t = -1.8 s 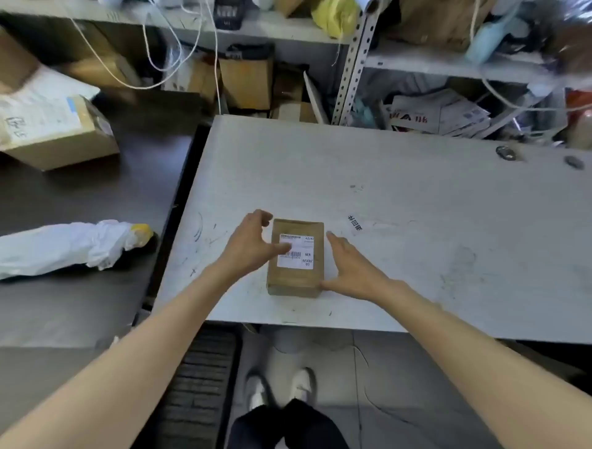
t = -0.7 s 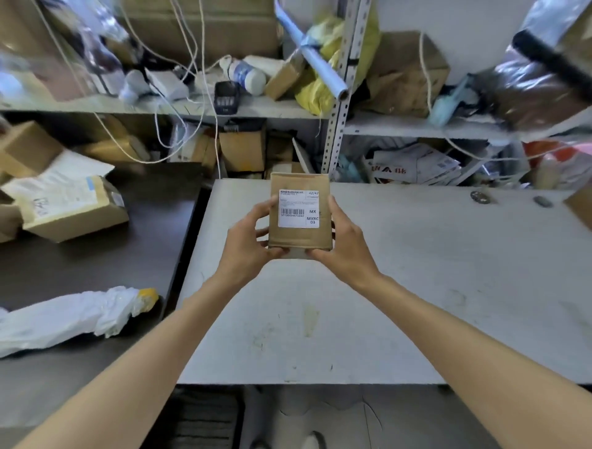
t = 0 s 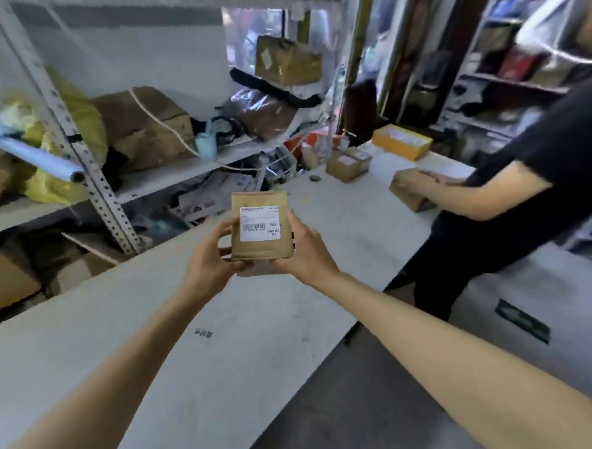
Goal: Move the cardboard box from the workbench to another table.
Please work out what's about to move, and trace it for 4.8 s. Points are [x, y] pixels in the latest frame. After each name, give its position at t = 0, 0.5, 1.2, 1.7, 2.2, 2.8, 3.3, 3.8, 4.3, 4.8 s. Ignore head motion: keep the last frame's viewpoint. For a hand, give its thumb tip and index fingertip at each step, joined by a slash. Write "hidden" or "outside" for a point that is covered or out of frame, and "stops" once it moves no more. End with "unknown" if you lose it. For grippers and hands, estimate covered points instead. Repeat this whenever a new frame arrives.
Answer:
small brown cardboard box: [262, 230] [571, 328] hidden hidden hidden hidden hidden hidden hidden hidden
white shipping label: [260, 223] [577, 320] hidden hidden hidden hidden hidden hidden hidden hidden
left hand: [251, 265]/[243, 215] [514, 343]/[556, 295] unknown
right hand: [267, 260]/[279, 208] [537, 360]/outside unknown

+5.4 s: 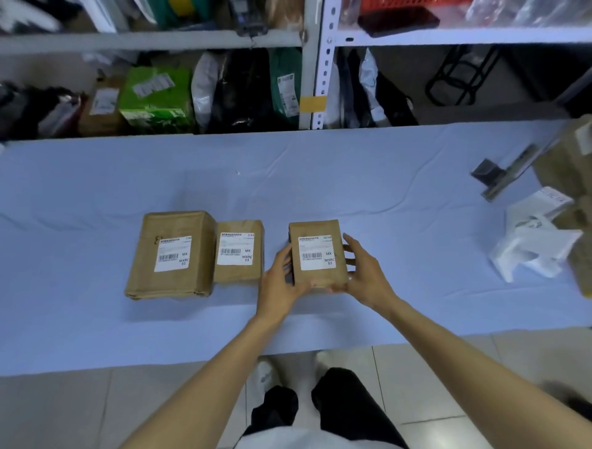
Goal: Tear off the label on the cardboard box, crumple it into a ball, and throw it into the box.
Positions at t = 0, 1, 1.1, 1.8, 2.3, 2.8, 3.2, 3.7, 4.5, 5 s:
left hand: [315, 285]/[293, 245] [311, 264]/[299, 239] [311, 264]/[300, 239] [311, 265]/[304, 240] [305, 242]/[304, 242] [307, 268]/[296, 244] [308, 275]/[299, 249] [306, 244]/[303, 242] stops

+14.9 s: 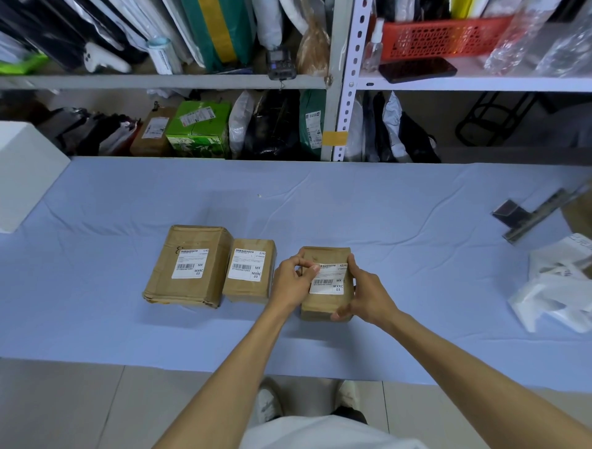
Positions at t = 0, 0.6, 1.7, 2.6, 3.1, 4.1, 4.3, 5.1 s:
small brown cardboard box: [327, 282] [326, 283] [330, 289] [333, 292] [330, 290] [329, 292] [329, 293] [330, 297]
white shipping label: [328, 279] [330, 278] [290, 227] [303, 242] [297, 244] [285, 240] [287, 243] [308, 244]
left hand: [317, 267]/[316, 269] [317, 266]/[318, 268] [315, 283]/[287, 243] [318, 301]/[294, 253] [313, 299]/[290, 253] [311, 303]/[282, 255] [309, 304]/[281, 255] [301, 254]/[296, 246]
right hand: [336, 318]/[350, 253] [335, 313]/[350, 255] [324, 311]/[367, 247] [319, 309]/[351, 254] [320, 287]/[355, 246] [317, 284]/[344, 255] [328, 271]/[343, 253] [350, 266]/[348, 245]

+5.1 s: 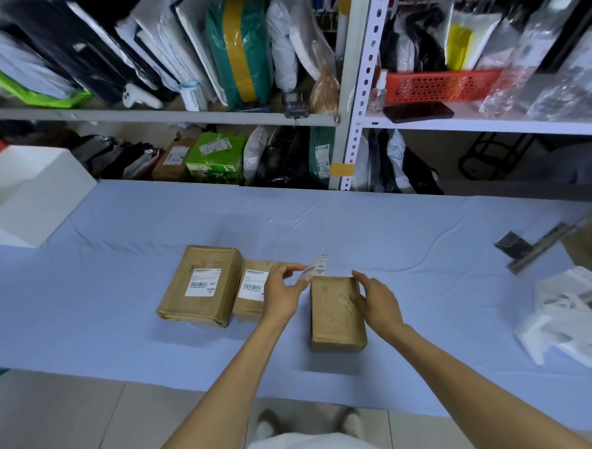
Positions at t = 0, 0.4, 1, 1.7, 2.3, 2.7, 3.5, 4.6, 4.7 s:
white shipping label: [317, 266] [325, 273] [319, 280] [328, 278] [324, 271] [329, 279] [315, 275] [320, 255] [315, 259]
left hand: [310, 275]/[305, 268] [314, 273]/[311, 266] [310, 275]/[310, 260] [321, 267]/[322, 271] [322, 278]/[319, 266] [327, 268]/[327, 270] [311, 277]/[311, 270] [322, 259]/[319, 256] [316, 259]/[314, 259]
right hand: [357, 289]/[354, 269] [333, 282]/[330, 260] [329, 286]/[327, 276] [333, 277]/[336, 267] [334, 271]/[333, 266] [330, 278]/[327, 277] [317, 276]/[314, 276] [320, 254]/[317, 256] [317, 259]/[311, 260]

